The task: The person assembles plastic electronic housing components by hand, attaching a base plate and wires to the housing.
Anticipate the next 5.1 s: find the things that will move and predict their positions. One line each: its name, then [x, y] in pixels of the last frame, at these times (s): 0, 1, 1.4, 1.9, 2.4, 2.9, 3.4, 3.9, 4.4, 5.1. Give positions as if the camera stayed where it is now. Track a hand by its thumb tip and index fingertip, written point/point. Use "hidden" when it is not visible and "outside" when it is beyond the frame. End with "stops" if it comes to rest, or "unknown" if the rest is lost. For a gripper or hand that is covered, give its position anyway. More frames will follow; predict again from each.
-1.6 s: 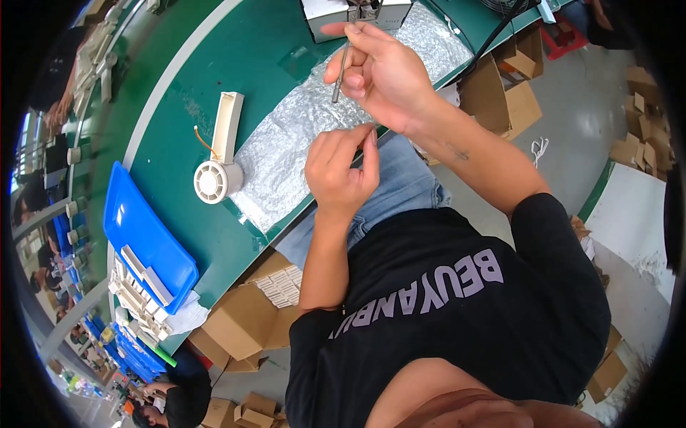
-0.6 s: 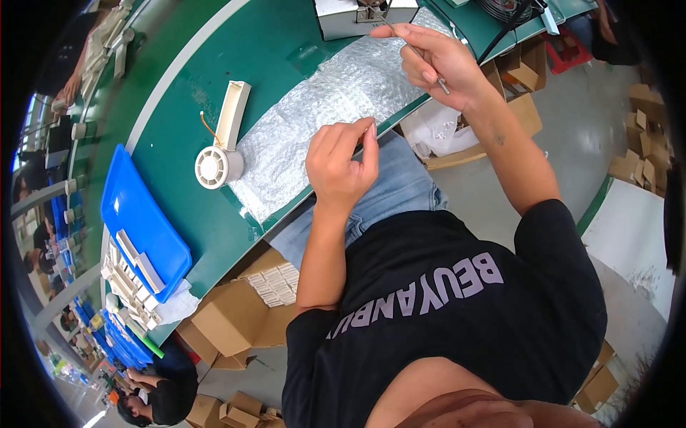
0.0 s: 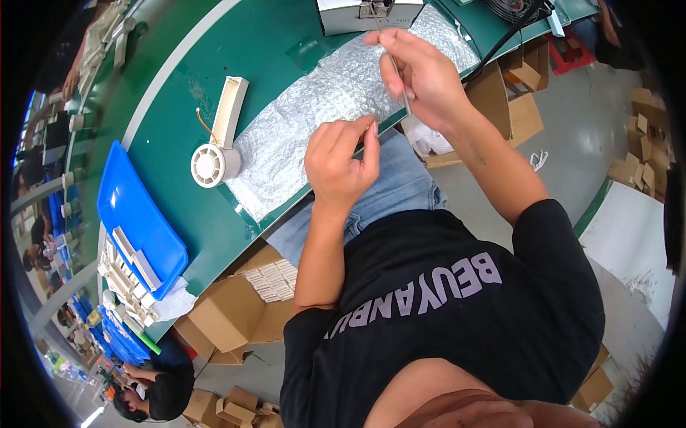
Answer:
thin metal needle file: [398, 75] [412, 65] [417, 59] [434, 40] [409, 51] [414, 59] [417, 58] [424, 66] [403, 69] [413, 69]
right hand: [389, 39]/[364, 44] [399, 31]/[369, 34] [403, 26]/[371, 29] [417, 20]/[387, 32] [404, 33]/[378, 41] [406, 31]/[376, 38] [408, 30]/[376, 35] [403, 31]/[377, 34] [395, 39]/[368, 42] [399, 33]/[367, 36]

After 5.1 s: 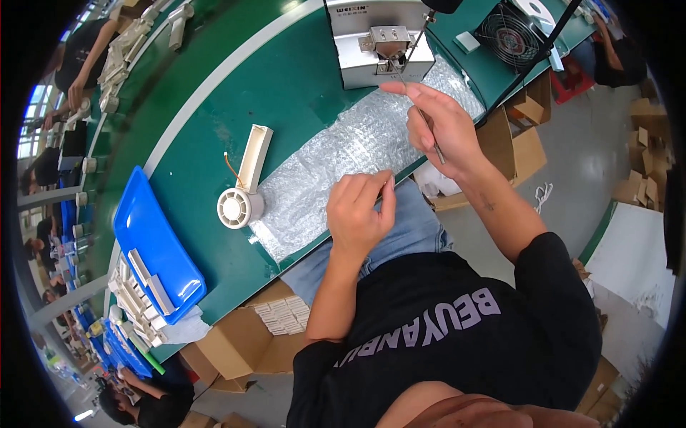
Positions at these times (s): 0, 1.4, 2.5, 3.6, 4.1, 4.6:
thin metal needle file: [427, 124] [412, 118] [429, 110] [420, 111] [441, 87] hidden
left hand: [388, 181]/[390, 177] [380, 68]/[327, 27] unknown
right hand: [415, 90]/[385, 90] [403, 94]/[382, 98] [420, 87]/[394, 91] [409, 86]/[385, 95] [423, 57]/[387, 65] [418, 22]/[414, 19]

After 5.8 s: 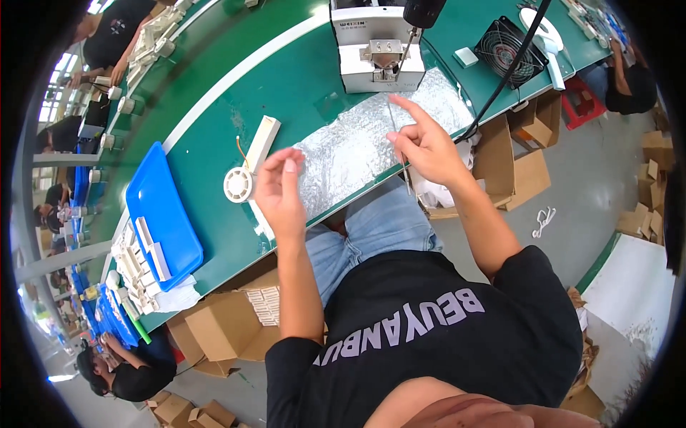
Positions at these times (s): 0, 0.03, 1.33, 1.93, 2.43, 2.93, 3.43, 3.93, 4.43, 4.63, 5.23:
thin metal needle file: [396, 131] [398, 140] [308, 99] stops
white handheld fan assembly with handle: [250, 166] [250, 166] [263, 150] [291, 158] [305, 152] [312, 144] stops
black electric screwdriver: [424, 11] [424, 11] [424, 11] outside [441, 2] [388, 20] [379, 24] [399, 26] [413, 32] [416, 28] [421, 26]
left hand: [292, 156]/[290, 146] [296, 165]/[294, 156] [262, 158]/[254, 153] [258, 156]/[261, 154] [268, 145]/[274, 144] [272, 142]/[281, 142] stops
right hand: [390, 136]/[379, 122] [393, 133]/[381, 119] outside unknown

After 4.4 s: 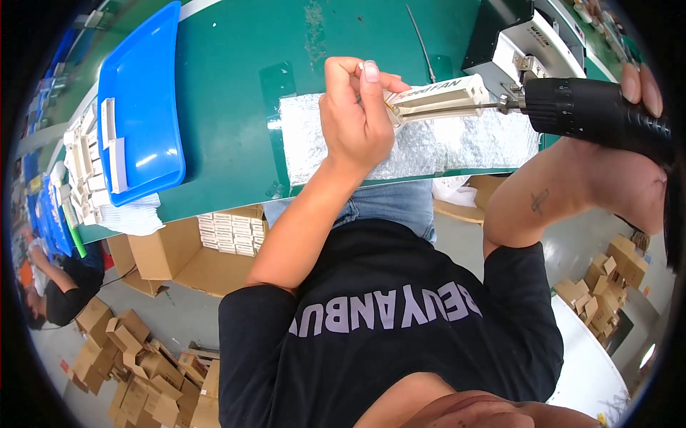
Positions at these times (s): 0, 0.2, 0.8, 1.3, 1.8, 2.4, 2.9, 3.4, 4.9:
white handheld fan assembly with handle: [418, 105] [423, 104] [421, 103] [411, 108] [414, 119] [393, 103] [401, 103] [406, 110] [335, 46]
black electric screwdriver: [595, 111] [599, 113] [598, 109] [584, 115] [635, 163] [618, 82] [635, 160] [603, 97] [667, 257]
left hand: [373, 67]/[373, 75] [375, 68]/[375, 74] [370, 68]/[372, 73] [366, 69]/[364, 74] [377, 76]/[379, 80] [387, 121]/[376, 85] [400, 111]/[384, 84] [406, 117]/[394, 94] [343, 67]/[330, 52]

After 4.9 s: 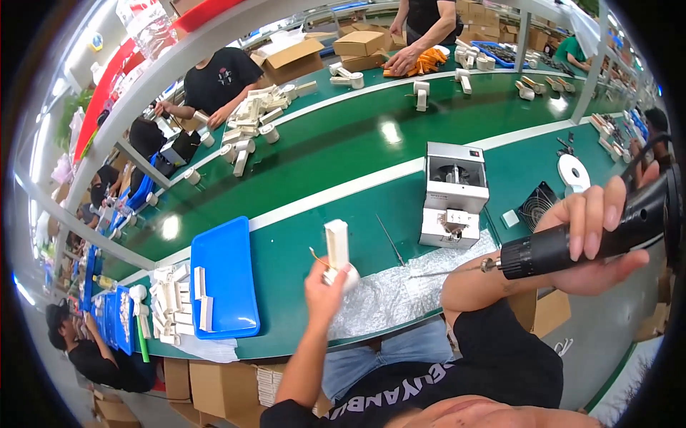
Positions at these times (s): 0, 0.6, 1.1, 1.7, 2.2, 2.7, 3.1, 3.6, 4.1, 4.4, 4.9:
white handheld fan assembly with handle: [339, 259] [353, 131] [367, 126] stops
black electric screwdriver: [584, 238] [526, 153] [519, 149] [497, 171] stops
round white fan head with wire: [269, 133] [269, 133] [269, 133] [269, 133] [269, 133] [234, 162] [241, 158] [246, 173] [300, 217] [304, 238] [324, 269]
round white fan head with wire: [228, 153] [228, 153] [228, 153] [228, 153] [228, 153] [228, 153] [228, 153] [242, 149] [321, 183] [358, 238] [367, 247]
left hand: [349, 269]/[341, 260] [356, 139]/[341, 128] [310, 209]/[303, 204] [320, 209]/[319, 206] [331, 203]/[329, 202] [336, 205]/[333, 201] [340, 207]/[336, 206] [323, 202]/[320, 199] [294, 204]/[313, 194] [323, 229]/[310, 219] [345, 271]/[326, 251]
right hand: [641, 269]/[637, 152] [525, 134]/[531, 108] [515, 118]/[529, 103] [274, 147]/[271, 136] [307, 122]/[316, 122] [243, 139]/[248, 143] [257, 148]/[261, 145] [251, 153]/[252, 151] [333, 195]/[333, 193] [366, 257]/[364, 250] [375, 269]/[380, 262]

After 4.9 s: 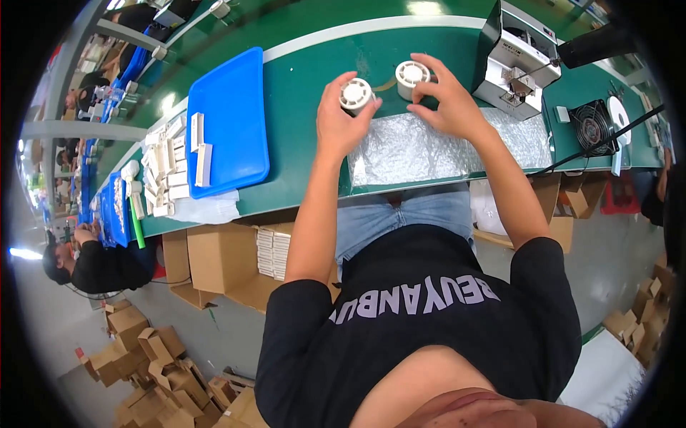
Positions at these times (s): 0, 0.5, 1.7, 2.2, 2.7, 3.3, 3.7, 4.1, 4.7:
round white fan head with wire: [356, 95] [399, 154] [391, 138] [395, 143] [413, 169] [406, 163] [404, 161] [397, 162] [397, 156]
white rectangular handle housing: [204, 165] [204, 165] [413, 158] [481, 125] [493, 114] [488, 108] [470, 116] [439, 136] [406, 146]
left hand: [380, 104]/[358, 78] [382, 139]/[389, 126] [411, 174]/[399, 147] [418, 150]/[408, 124] [435, 178]/[438, 150] [430, 172]/[432, 147] [426, 174]/[426, 144] [415, 177]/[406, 131] [421, 174]/[405, 128]
right hand: [416, 108]/[424, 101] [410, 166]/[402, 125] [421, 182]/[436, 132] [473, 143]/[479, 114] [484, 133]/[490, 94] [485, 124]/[485, 95] [468, 136]/[471, 108] [431, 160]/[442, 125] [416, 165]/[413, 134]

